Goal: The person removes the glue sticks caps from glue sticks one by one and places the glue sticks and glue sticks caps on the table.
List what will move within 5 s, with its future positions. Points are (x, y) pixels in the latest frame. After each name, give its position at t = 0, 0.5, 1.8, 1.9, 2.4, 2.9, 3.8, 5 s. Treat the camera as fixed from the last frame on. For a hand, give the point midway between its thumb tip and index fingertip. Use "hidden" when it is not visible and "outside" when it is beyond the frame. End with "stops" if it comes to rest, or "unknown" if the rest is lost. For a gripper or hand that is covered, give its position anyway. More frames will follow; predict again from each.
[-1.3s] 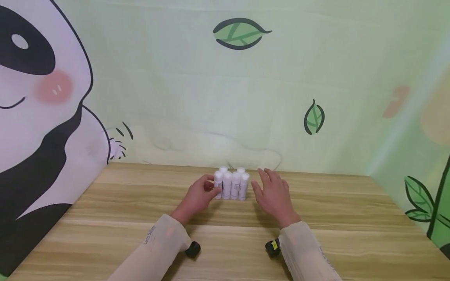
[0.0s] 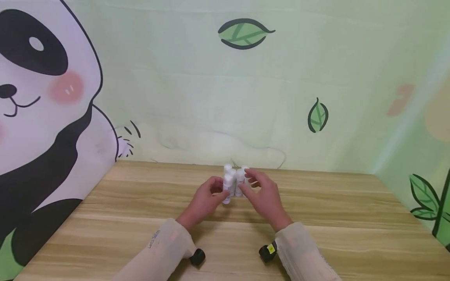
white glue stick: (227, 191) (231, 199) (234, 204) stops
translucent glue stick cap: (229, 179) (233, 186) (236, 189) (236, 190) (243, 183) (248, 197) (244, 214) (244, 215)
left hand: (226, 184) (230, 191) (233, 196) (233, 197) (233, 199) (233, 199) (233, 200) (223, 185)
right hand: (238, 174) (229, 184) (230, 186) (230, 187) (237, 179) (243, 192) (240, 210) (240, 210)

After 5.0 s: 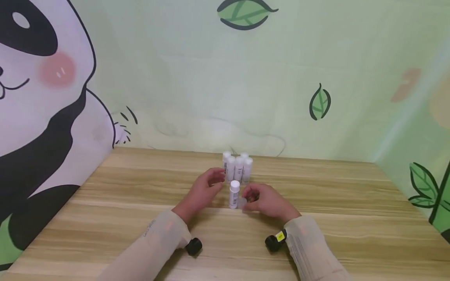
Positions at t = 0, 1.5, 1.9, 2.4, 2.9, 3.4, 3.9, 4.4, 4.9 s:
white glue stick: (226, 165) (226, 165) (225, 163) (224, 164) (219, 166) (222, 174) (221, 185) (230, 191) (237, 194)
translucent glue stick cap: (226, 155) (226, 155) (226, 154) (225, 154) (220, 154) (222, 161) (221, 171) (231, 176) (239, 180)
left hand: (222, 174) (226, 159) (226, 159) (224, 159) (219, 159) (221, 166) (220, 176) (230, 182) (235, 186)
right hand: (239, 198) (240, 198) (240, 198) (239, 198) (239, 188) (240, 182) (237, 180) (235, 178) (233, 178)

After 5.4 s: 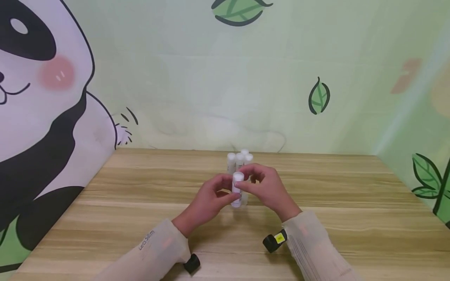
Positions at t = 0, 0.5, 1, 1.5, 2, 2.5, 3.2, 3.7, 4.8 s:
white glue stick: (237, 192) (237, 194) (229, 189) (222, 187) (224, 188) stops
translucent glue stick cap: (238, 176) (240, 173) (246, 171) (249, 178) (252, 189) (252, 198) (252, 199) hidden (252, 199)
left hand: (236, 184) (237, 185) (229, 180) (222, 178) (223, 180) (224, 182) (225, 182) (225, 182) (219, 174)
right hand: (233, 175) (235, 171) (240, 168) (243, 175) (246, 185) (247, 193) (248, 195) unknown

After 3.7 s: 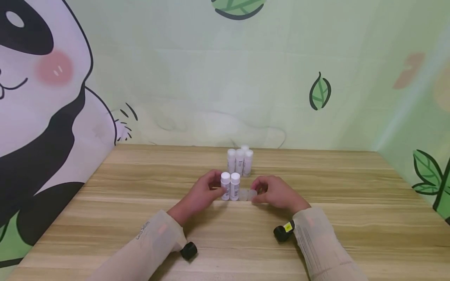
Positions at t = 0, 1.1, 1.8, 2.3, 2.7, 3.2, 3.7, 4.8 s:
white glue stick: (231, 162) (231, 162) (231, 162) (231, 162) (231, 162) (231, 162) (229, 162) (215, 170)
translucent glue stick cap: (231, 153) (231, 153) (231, 153) (231, 153) (231, 153) (231, 153) (229, 153) (215, 158)
left hand: (225, 178) (219, 170) (222, 162) (226, 159) (230, 159) (230, 159) (228, 159) (215, 164)

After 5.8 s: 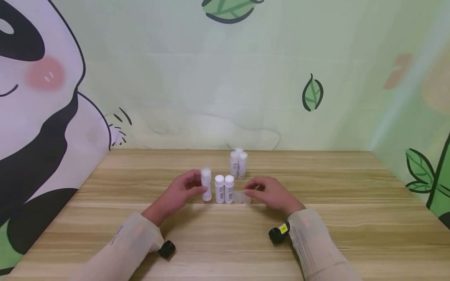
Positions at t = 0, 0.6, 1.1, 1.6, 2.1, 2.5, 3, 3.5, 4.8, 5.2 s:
white glue stick: (206, 187) (213, 193) (220, 199) (225, 200) (226, 200) (227, 201) (227, 202) (226, 203) (215, 193) (207, 190)
translucent glue stick cap: (206, 173) (213, 180) (221, 185) (226, 186) (228, 186) (228, 187) (228, 186) (230, 184) (247, 181) (251, 181)
left hand: (207, 179) (214, 186) (221, 190) (226, 191) (227, 191) (227, 191) (228, 192) (226, 192) (215, 185) (207, 182)
right hand: (241, 187) (238, 185) (232, 184) (225, 188) (221, 186) (222, 185) (223, 184) (224, 182) (240, 179) (243, 179)

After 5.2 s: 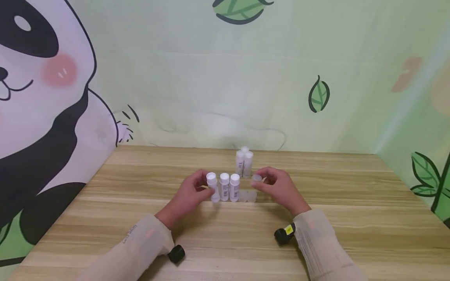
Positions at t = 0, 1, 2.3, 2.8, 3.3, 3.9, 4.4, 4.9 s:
translucent glue stick cap: (256, 180) (261, 188) (261, 195) stops
right hand: (248, 178) (254, 185) (253, 193) stops

